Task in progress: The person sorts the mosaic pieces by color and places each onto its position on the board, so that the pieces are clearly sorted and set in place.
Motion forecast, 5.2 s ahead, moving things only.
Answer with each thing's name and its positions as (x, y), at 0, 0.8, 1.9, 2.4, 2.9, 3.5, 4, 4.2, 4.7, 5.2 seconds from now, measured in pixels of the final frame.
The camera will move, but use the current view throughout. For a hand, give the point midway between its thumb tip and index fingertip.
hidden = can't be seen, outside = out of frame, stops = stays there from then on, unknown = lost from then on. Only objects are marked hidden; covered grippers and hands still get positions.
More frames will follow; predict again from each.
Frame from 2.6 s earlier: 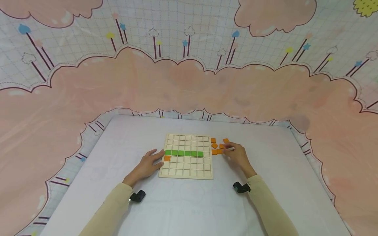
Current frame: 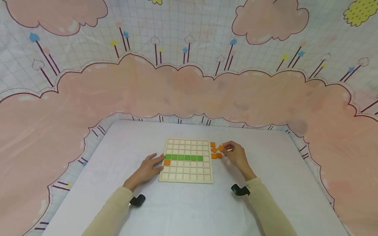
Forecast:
orange square tile: (221, 149) (210, 150) (191, 155) (183, 158) (176, 161) stops
right hand: (218, 148) (207, 149) (189, 155) (181, 158) (174, 160) (172, 161) (171, 162) (171, 162) (173, 158) (178, 153)

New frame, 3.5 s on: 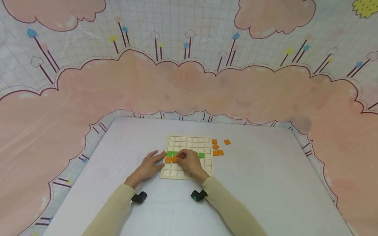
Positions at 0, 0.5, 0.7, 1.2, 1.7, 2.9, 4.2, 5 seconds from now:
right hand: (173, 159) (172, 159) (173, 159) (175, 155) (180, 151) (203, 149) (218, 149) (217, 151)

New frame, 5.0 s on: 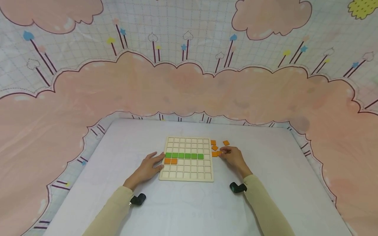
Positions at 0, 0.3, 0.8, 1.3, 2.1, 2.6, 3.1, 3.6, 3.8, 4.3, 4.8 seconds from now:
orange square tile: (219, 153) (220, 154) (221, 153) (218, 152) (207, 157) (197, 157) (189, 158) (182, 160) stops
right hand: (216, 152) (217, 153) (218, 152) (215, 151) (205, 156) (194, 156) (186, 157) (180, 159) stops

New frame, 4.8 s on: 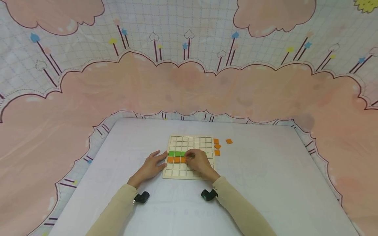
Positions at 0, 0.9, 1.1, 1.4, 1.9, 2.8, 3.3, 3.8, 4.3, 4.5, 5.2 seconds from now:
right hand: (181, 158) (193, 151) (198, 149) (207, 144) (218, 139) (226, 138) (226, 139) (226, 141) (226, 142) stops

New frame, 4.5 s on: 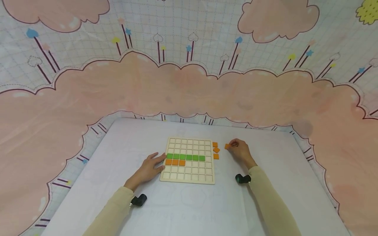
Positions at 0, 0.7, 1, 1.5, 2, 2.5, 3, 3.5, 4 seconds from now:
orange square tile: (227, 147) (225, 147) (224, 147) (221, 148) (215, 151) (208, 154) (200, 158) (194, 161) (190, 162)
right hand: (225, 146) (223, 146) (222, 147) (218, 149) (212, 151) (205, 154) (197, 158) (191, 161) (187, 161)

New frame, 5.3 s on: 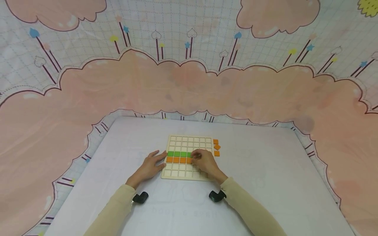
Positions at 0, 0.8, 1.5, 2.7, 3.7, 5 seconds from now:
right hand: (187, 158) (200, 151) (211, 150) (215, 153) (214, 155) (208, 152)

